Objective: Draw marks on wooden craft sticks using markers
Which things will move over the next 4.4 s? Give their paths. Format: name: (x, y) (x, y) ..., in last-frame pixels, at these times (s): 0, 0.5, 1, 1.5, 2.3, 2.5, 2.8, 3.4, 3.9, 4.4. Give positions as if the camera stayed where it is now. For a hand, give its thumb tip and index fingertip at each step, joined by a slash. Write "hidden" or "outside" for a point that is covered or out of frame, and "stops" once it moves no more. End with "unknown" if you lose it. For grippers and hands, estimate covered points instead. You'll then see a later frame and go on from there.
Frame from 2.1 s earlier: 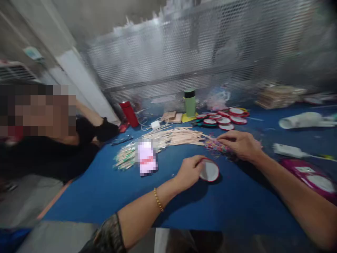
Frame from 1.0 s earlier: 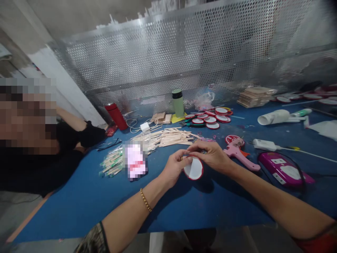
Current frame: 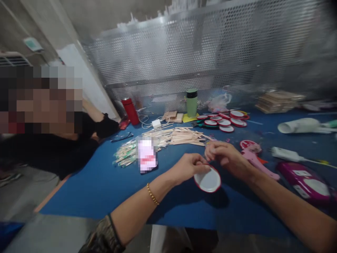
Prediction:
round white disc with red rim: (207, 179) (196, 154) (197, 147) (203, 157) (193, 142) (195, 144) (194, 145) (194, 145) (194, 149) (194, 152)
left hand: (214, 169)/(207, 169) (194, 144)/(190, 151) (194, 149)/(194, 150) (198, 156)/(202, 159) (191, 144)/(193, 141) (191, 146)/(195, 144) (191, 146)/(194, 138) (191, 146)/(194, 139) (191, 149)/(196, 144) (191, 152)/(193, 147)
right hand: (211, 151)/(216, 158) (203, 160)/(198, 162) (200, 154)/(196, 155) (203, 151)/(200, 153) (201, 154)/(201, 158) (198, 157)/(203, 154) (197, 156)/(205, 155) (201, 152)/(202, 149) (237, 126)/(237, 124) (229, 127)/(224, 128)

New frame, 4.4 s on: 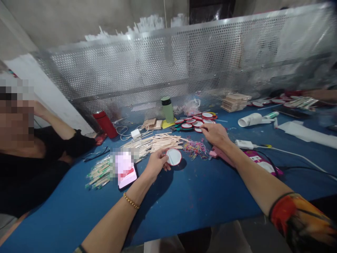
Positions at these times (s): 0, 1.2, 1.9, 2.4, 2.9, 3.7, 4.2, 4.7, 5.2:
round white disc with red rim: (173, 157) (182, 167) (180, 167) (182, 169) (180, 167) (179, 168) (180, 167) (176, 166) (177, 161)
left hand: (170, 158)/(172, 152) (178, 162)/(181, 154) (181, 160)/(181, 159) (183, 162)/(180, 162) (181, 160)/(179, 158) (181, 161)/(182, 162) (179, 159)/(180, 163) (177, 158)/(179, 160) (173, 156)/(171, 146)
right hand: (200, 129)/(197, 130) (181, 150)/(181, 151) (182, 159)/(182, 157) (178, 161)/(181, 158) (183, 155)/(181, 153) (179, 156)/(182, 157) (175, 157)/(180, 158) (179, 158)/(181, 163) (178, 157)/(173, 149)

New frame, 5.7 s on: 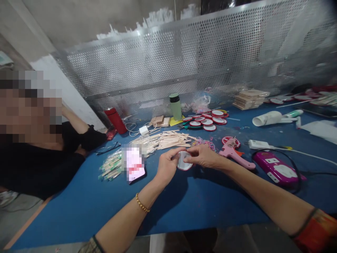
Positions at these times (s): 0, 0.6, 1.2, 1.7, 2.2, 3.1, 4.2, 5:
round white disc with red rim: (184, 160) (173, 149) (175, 152) (177, 153) (182, 153) (180, 154) (181, 155) (186, 164)
left hand: (180, 155)/(185, 149) (167, 146)/(170, 138) (170, 148)/(173, 141) (172, 150)/(175, 143) (178, 155)/(183, 144) (179, 155)/(180, 152) (179, 156)/(181, 152) (182, 158)/(186, 151)
right hand: (182, 161)/(184, 162) (176, 164)/(177, 159) (177, 161)/(174, 156) (184, 146)/(184, 148) (183, 152)/(184, 152) (208, 134)/(204, 136) (202, 134)/(203, 135) (191, 148)/(191, 147)

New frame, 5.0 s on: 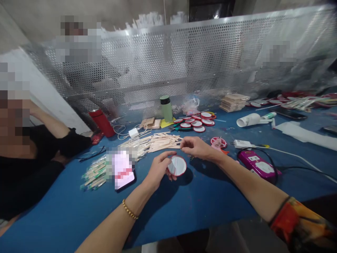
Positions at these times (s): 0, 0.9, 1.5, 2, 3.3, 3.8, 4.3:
round white disc with red rim: (177, 166) (177, 174) (174, 168) (169, 160) stops
left hand: (173, 161)/(177, 153) (177, 158)/(178, 159) (169, 158)/(172, 159) (168, 147)/(169, 146) (159, 147)/(162, 153) stops
right hand: (181, 150)/(182, 149) (175, 157)/(176, 153) (176, 154)/(178, 157) (171, 118)/(168, 116) (166, 163)/(163, 150) (166, 164)/(161, 151) (162, 162)/(162, 159)

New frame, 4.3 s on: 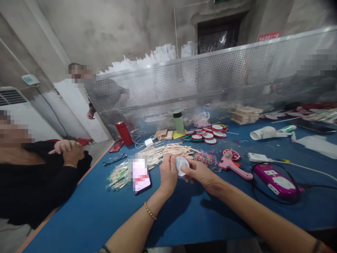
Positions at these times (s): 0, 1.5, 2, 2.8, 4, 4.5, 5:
round white disc with red rim: (182, 166) (175, 161) (177, 162) (181, 164) (174, 163) (180, 167) (181, 169)
left hand: (173, 156)/(175, 162) (166, 152)/(169, 158) (167, 153)/(171, 158) (172, 154)/(176, 159) (167, 152)/(169, 158) (173, 155)/(175, 162) (176, 157)/(176, 164)
right hand: (177, 168)/(176, 167) (177, 178)/(174, 172) (180, 183)/(175, 172) (182, 181)/(178, 171) (171, 111)/(170, 108) (184, 158)/(179, 161) (185, 163)/(183, 164)

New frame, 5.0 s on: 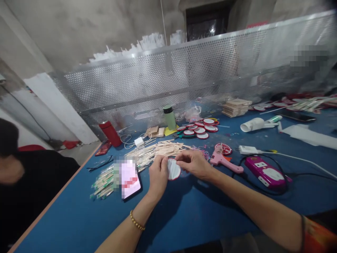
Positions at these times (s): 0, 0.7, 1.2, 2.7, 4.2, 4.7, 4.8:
round white disc with red rim: (173, 169) (173, 167) (175, 166) (183, 182) stops
left hand: (166, 157)/(167, 164) (167, 155)/(169, 166) (170, 155)/(171, 162) (183, 162)/(182, 164) (183, 163)/(182, 163) (182, 165)/(182, 164) (181, 166)/(182, 165)
right hand: (176, 162)/(175, 164) (208, 144)/(208, 147) (203, 149)/(201, 150) (183, 161)/(181, 162) (181, 160)/(181, 157) (184, 162)/(181, 158) (184, 162)/(180, 159)

